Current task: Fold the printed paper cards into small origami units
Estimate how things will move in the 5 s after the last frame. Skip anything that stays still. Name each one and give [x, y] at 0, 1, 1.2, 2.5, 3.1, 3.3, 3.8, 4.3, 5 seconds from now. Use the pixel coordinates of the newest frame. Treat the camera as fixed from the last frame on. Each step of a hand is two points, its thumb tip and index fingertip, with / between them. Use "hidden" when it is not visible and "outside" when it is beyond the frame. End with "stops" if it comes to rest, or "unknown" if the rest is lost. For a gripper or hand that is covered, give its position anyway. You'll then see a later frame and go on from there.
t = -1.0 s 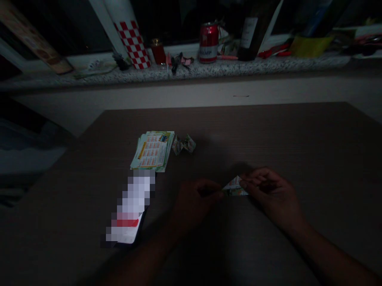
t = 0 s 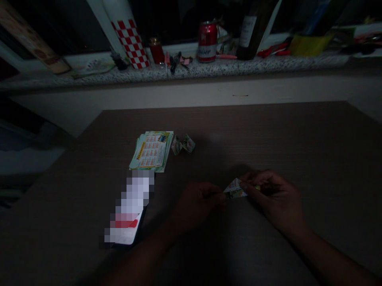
folded printed paper card: [237, 189] [238, 185] [238, 186] [226, 187] [222, 191] [221, 191] [224, 194] [226, 197] [223, 195]
left hand: [225, 196]/[227, 206] [225, 195]/[216, 204] [225, 195]/[213, 207] [229, 195]/[228, 192] [227, 194]/[224, 203] [227, 194]/[222, 203] [230, 198]/[225, 207] [235, 202]/[233, 209] [230, 200]/[227, 208]
right hand: [243, 183]/[252, 187] [239, 190]/[244, 171] [240, 191]/[245, 172] [238, 193]/[242, 179] [243, 193]/[241, 188] [240, 192]/[236, 188] [239, 195]/[237, 205] [241, 197]/[251, 217] [240, 194]/[242, 203]

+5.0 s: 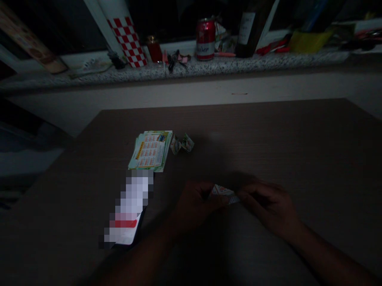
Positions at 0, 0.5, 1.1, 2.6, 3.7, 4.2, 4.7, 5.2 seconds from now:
folded printed paper card: [223, 194] [226, 196] [220, 185] [226, 176] [227, 182] [226, 184] [233, 199] [233, 204]
left hand: [230, 199]/[226, 207] [234, 202]/[232, 206] [226, 191]/[224, 183] [216, 186]/[213, 180] [225, 195]/[220, 196] [228, 200]/[229, 195] [210, 193]/[213, 188] [223, 207]/[226, 210]
right hand: [240, 194]/[241, 203] [238, 195]/[249, 216] [240, 195]/[233, 189] [245, 184]/[243, 183] [243, 188]/[241, 190] [237, 197]/[233, 196] [242, 192]/[248, 206] [246, 201]/[236, 191]

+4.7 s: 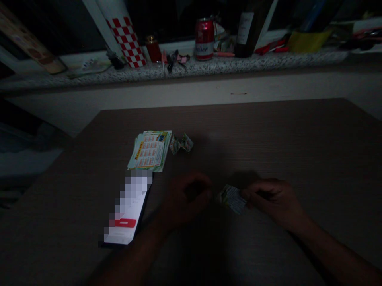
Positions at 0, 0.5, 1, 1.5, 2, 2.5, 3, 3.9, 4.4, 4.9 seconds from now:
folded printed paper card: [232, 199] [232, 204] [232, 204] [231, 199] [232, 201] [231, 198] [231, 207] [234, 215] [234, 202] [234, 204]
left hand: [209, 192]/[212, 188] [221, 207]/[225, 210] [223, 213]/[227, 211] [222, 201]/[221, 201] [224, 204]/[223, 206] [223, 200]/[221, 204] [232, 210]/[235, 195] [233, 208]/[236, 208] [226, 200]/[227, 200] [226, 201]/[226, 202]
right hand: [240, 192]/[247, 205] [245, 200]/[234, 191] [242, 216]/[239, 211] [240, 204]/[243, 206] [239, 209]/[239, 212] [239, 205]/[242, 208] [239, 217]/[238, 218] [242, 215]/[244, 222] [240, 202]/[241, 194] [240, 199]/[240, 189]

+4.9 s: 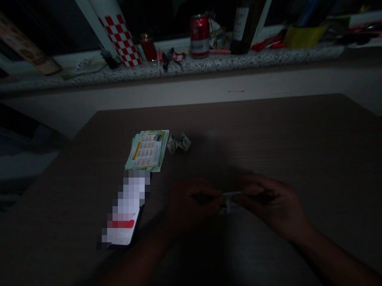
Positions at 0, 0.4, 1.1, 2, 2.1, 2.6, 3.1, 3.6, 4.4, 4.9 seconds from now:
folded printed paper card: [230, 203] [229, 203] [230, 210] [231, 209] [234, 208] [225, 196] [232, 201] [231, 198] [229, 207] [229, 207]
left hand: [221, 200]/[222, 200] [220, 199]/[220, 191] [221, 202]/[224, 204] [224, 210]/[229, 211] [224, 210]/[227, 211] [213, 188]/[210, 188] [222, 205]/[225, 199] [223, 201]/[225, 202] stops
right hand: [235, 197]/[235, 187] [238, 197]/[237, 196] [232, 202]/[231, 206] [235, 208]/[236, 210] [243, 207]/[244, 210] [241, 197]/[241, 191] [235, 192]/[232, 192] [238, 201]/[235, 196] [235, 199]/[233, 201] [240, 198]/[239, 201]

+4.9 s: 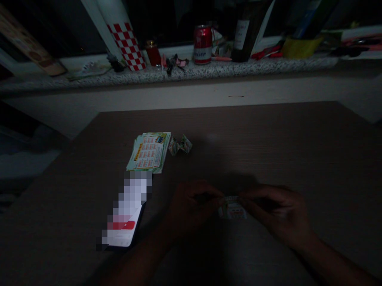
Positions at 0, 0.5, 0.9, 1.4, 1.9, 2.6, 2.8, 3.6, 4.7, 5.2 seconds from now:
folded printed paper card: [232, 208] [229, 201] [231, 202] [233, 204] [228, 202] [228, 196] [229, 199] [237, 207] [227, 188] [225, 195]
left hand: [225, 200]/[225, 202] [224, 209]/[226, 203] [227, 215]/[229, 215] [209, 197]/[211, 193] [223, 194]/[221, 198] [221, 190]/[219, 194] [223, 195]/[221, 197] [233, 206]/[236, 209] [229, 200]/[220, 199] [231, 204]/[229, 204]
right hand: [243, 200]/[242, 202] [240, 209]/[233, 207] [239, 219]/[230, 219] [246, 200]/[245, 201] [235, 200]/[233, 200] [238, 197]/[237, 197] [239, 198]/[237, 198] [246, 204]/[247, 209] [235, 196]/[234, 191] [233, 202]/[233, 203]

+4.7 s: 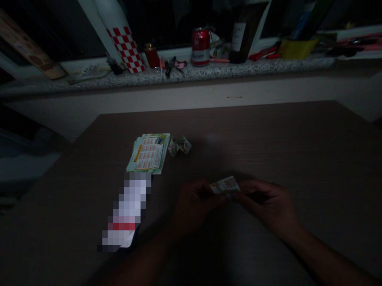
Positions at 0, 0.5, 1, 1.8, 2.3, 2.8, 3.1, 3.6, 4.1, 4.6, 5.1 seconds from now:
folded printed paper card: [226, 188] [224, 195] [224, 198] [226, 205] [227, 200] [228, 199] [228, 200] [227, 199] [226, 198] [222, 187] [227, 190]
left hand: [227, 199]/[219, 199] [229, 204]/[227, 203] [230, 201]/[230, 207] [228, 196]/[230, 208] [220, 194]/[226, 194] [221, 196]/[223, 196] [222, 199]/[224, 194] [227, 206]/[228, 205] [210, 190]/[213, 187] [218, 185]/[220, 181] [220, 189]/[222, 186]
right hand: [233, 195]/[232, 190] [231, 201]/[232, 202] [232, 199]/[230, 200] [231, 200]/[229, 201] [236, 195]/[236, 195] [237, 203]/[235, 204] [236, 203]/[235, 206] [235, 210]/[229, 209] [236, 201]/[235, 201] [236, 189]/[233, 181] [231, 193]/[235, 201]

